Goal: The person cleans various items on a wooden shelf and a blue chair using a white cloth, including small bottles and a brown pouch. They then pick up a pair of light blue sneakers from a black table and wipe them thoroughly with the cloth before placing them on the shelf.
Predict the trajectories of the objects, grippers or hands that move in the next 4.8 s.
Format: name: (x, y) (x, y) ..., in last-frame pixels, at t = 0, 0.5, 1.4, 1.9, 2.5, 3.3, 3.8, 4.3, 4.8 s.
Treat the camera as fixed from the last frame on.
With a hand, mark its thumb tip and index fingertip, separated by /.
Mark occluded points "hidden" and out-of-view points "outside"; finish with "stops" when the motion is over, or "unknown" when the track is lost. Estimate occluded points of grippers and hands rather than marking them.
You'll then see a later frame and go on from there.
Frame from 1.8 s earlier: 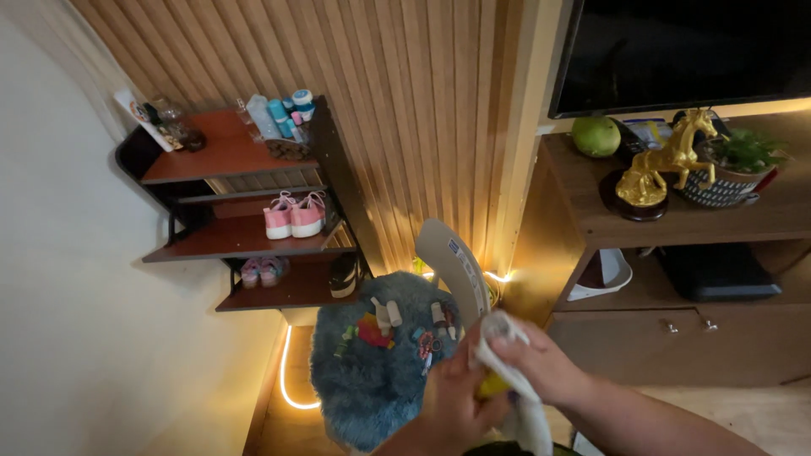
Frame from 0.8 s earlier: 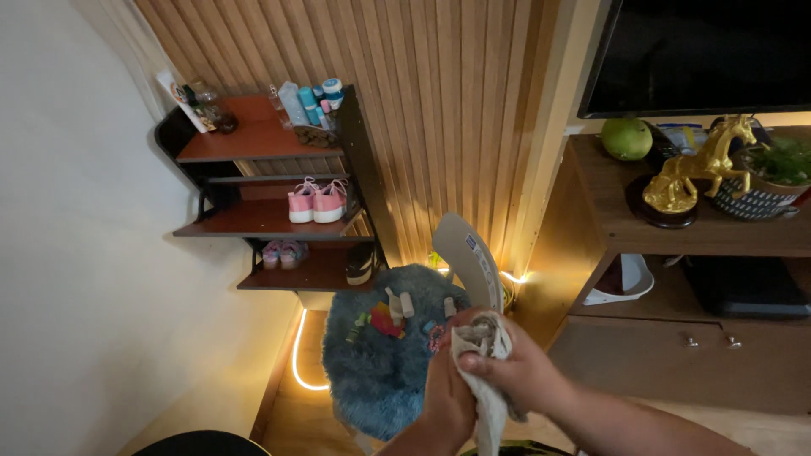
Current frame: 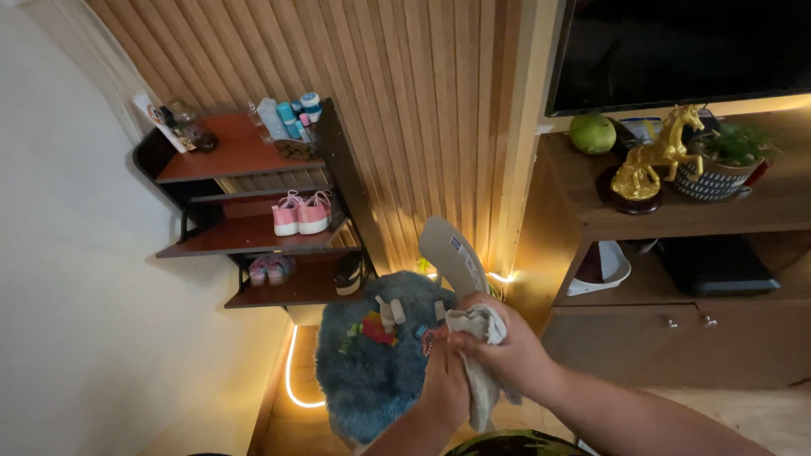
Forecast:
white cleaning cloth: (478, 347) (488, 356) (494, 360) (431, 374) (367, 372) (352, 254) (327, 202) (312, 191) (312, 194)
small yellow bottle: hidden hidden (466, 342) (397, 368) (283, 377) (288, 213) (254, 121) (264, 99) (296, 125)
brown patterned pouch: (294, 149) (294, 149) (294, 149) (294, 149) (294, 149) (294, 149) (294, 149) (312, 162) (302, 174)
left hand: (456, 344)/(469, 341) (462, 349)/(475, 334) (477, 364)/(481, 318) (423, 383)/(435, 345) (330, 388)/(334, 350) (330, 254)/(320, 234) (290, 166)/(282, 151) (295, 140)/(288, 127) (316, 154)/(314, 152)
right hand: (455, 344)/(456, 326) (469, 352)/(465, 333) (480, 347)/(463, 329) (414, 372)/(401, 359) (352, 358)/(337, 336) (343, 257)/(333, 235) (319, 209)/(315, 181) (318, 202)/(313, 167) (317, 204)/(306, 176)

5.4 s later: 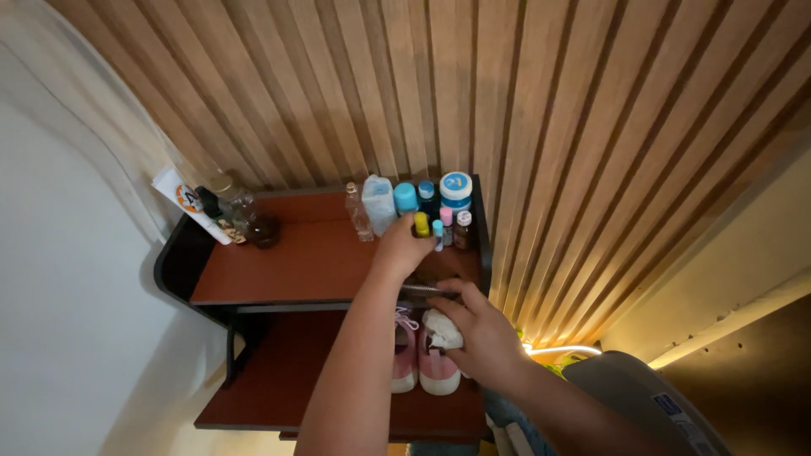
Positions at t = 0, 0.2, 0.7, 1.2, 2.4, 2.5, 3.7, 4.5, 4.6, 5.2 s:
white cleaning cloth: (442, 329) (441, 327) (431, 312) (435, 311) (593, 453) outside outside outside outside outside
small yellow bottle: (422, 228) (420, 228) (398, 238) stops
brown patterned pouch: (423, 295) (420, 293) (418, 281) (417, 262) (388, 248) stops
chair with fluffy blue seat: (577, 428) (577, 428) (577, 428) (577, 428) (577, 428) (577, 428) outside outside outside outside
left hand: (432, 242)/(422, 225) (434, 245)/(425, 227) (412, 246)/(395, 226) (425, 319)/(415, 290) outside/(584, 438) outside/(594, 453) outside outside outside outside
right hand: (451, 344)/(431, 301) (452, 344)/(430, 299) (435, 327)/(430, 285) (440, 322)/(431, 280) outside/(589, 424) outside/(602, 433) outside outside outside outside

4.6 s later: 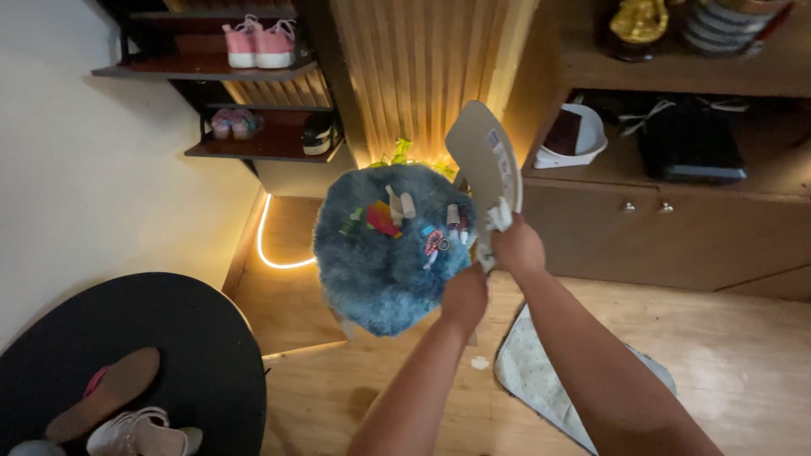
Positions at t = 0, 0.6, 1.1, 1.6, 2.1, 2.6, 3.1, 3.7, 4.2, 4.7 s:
white cleaning cloth: (497, 225) (367, 270) (247, 378) (188, 400) (134, 378) (174, 282) (219, 207) (199, 234) (156, 288) (124, 387)
chair with fluffy blue seat: (413, 242) (415, 216) stops
light blue sneaker: hidden outside outside (168, 448) outside (48, 415) (77, 307) (77, 322) (11, 394) outside
left hand: (479, 278)/(480, 280) (364, 297)/(354, 292) (255, 411)/(234, 406) (236, 428)/(239, 430) (190, 450)/(175, 446) (179, 418)/(178, 403) (178, 332)/(136, 316) (175, 340)/(154, 304) (131, 379)/(115, 341) (103, 410)/(66, 380)
right hand: (500, 235)/(509, 222) (342, 273)/(358, 278) (221, 379)/(241, 357) (191, 407)/(191, 371) (138, 391)/(118, 369) (149, 308)/(160, 270) (206, 234)/(216, 199) (195, 263)/(200, 206) (206, 312)/(133, 291) (156, 399)/(99, 392)

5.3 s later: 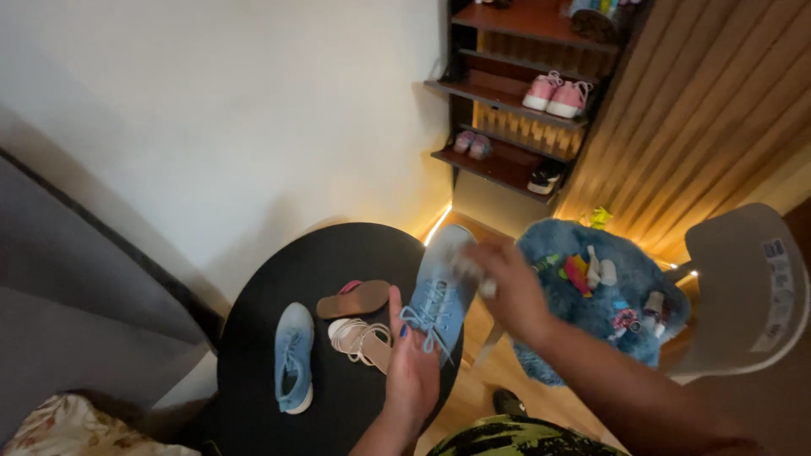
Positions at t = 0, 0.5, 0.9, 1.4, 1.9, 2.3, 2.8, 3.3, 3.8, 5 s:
white cleaning cloth: (468, 265) (484, 264) (483, 272) (462, 305) (469, 299) (478, 296) (443, 337) (454, 306) (495, 299) (503, 250)
light blue sneaker: (441, 294) (448, 289) (430, 292) (430, 327) (447, 328) (432, 287) (424, 334) (429, 334) (453, 293) (446, 276)
left hand: (410, 327)/(399, 289) (415, 326)/(407, 283) (447, 334)/(397, 283) (451, 369)/(455, 363) (456, 373)/(457, 378) (424, 301)/(412, 296) (373, 312)/(404, 305) (391, 330)/(402, 339) (477, 383)/(455, 368) (427, 320)/(433, 304)
right hand: (487, 290)/(467, 250) (490, 282)/(478, 246) (491, 287)/(476, 254) (463, 316)/(440, 288) (477, 325)/(444, 290) (467, 313)/(466, 278) (441, 345)/(424, 329) (455, 317)/(441, 296) (476, 271)/(464, 277) (476, 273)/(498, 231)

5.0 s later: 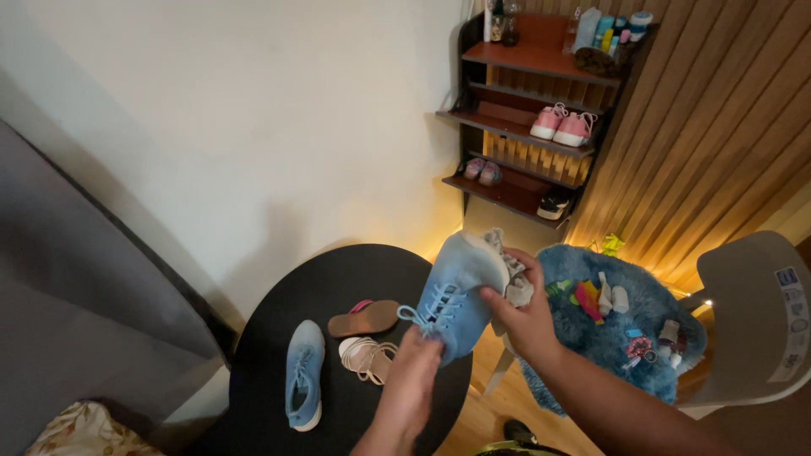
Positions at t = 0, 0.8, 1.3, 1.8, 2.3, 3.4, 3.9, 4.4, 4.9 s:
white cleaning cloth: (511, 274) (477, 261) (442, 323) (447, 292) (461, 287) (473, 285) (455, 292) (436, 319) (466, 264)
light blue sneaker: (455, 299) (450, 306) (451, 298) (440, 298) (440, 295) (441, 300) (435, 303) (438, 311) (440, 313)
left hand: (436, 344)/(442, 327) (415, 337)/(458, 322) (415, 341)/(437, 341) (409, 336)/(437, 326) (405, 339)/(429, 343) (403, 339)/(427, 347) (427, 354)/(437, 355) (441, 356)/(469, 336) (424, 361)/(439, 366)
right hand: (484, 296)/(506, 255) (478, 282)/(465, 255) (454, 354)/(429, 322) (464, 317)/(430, 291) (473, 312)/(454, 272) (477, 294)/(463, 268) (461, 315)/(438, 280) (455, 342)/(428, 319) (474, 292)/(461, 263)

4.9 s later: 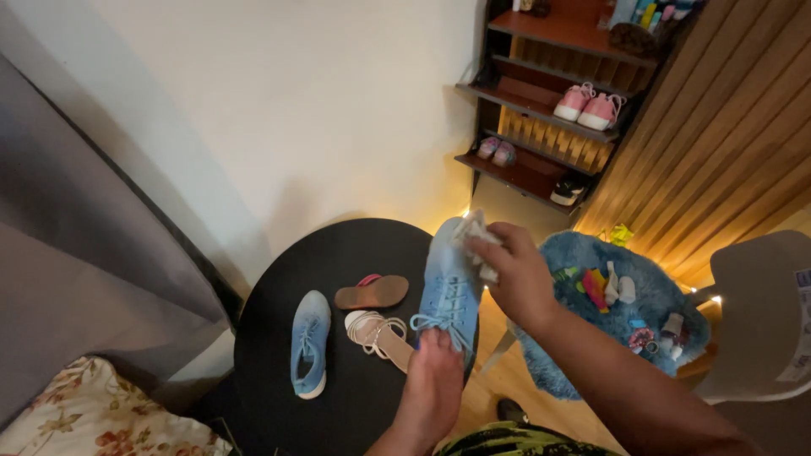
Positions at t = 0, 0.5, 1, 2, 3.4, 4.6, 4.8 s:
white cleaning cloth: (478, 243) (466, 286) (454, 312) (483, 263) (463, 296) (492, 344) (505, 330)
light blue sneaker: (449, 291) (442, 283) (439, 280) (429, 300) (432, 299) (467, 273) (480, 262)
left hand: (430, 339)/(445, 344) (411, 325)/(439, 314) (404, 320)/(440, 298) (467, 359)/(455, 342) (473, 355)/(456, 339) (441, 314)/(456, 305) (465, 305)/(476, 293)
right hand: (484, 273)/(473, 242) (470, 313)/(455, 280) (460, 335)/(437, 304) (490, 293)/(472, 257) (469, 330)/(449, 296) (478, 333)/(480, 293) (488, 319)/(489, 281)

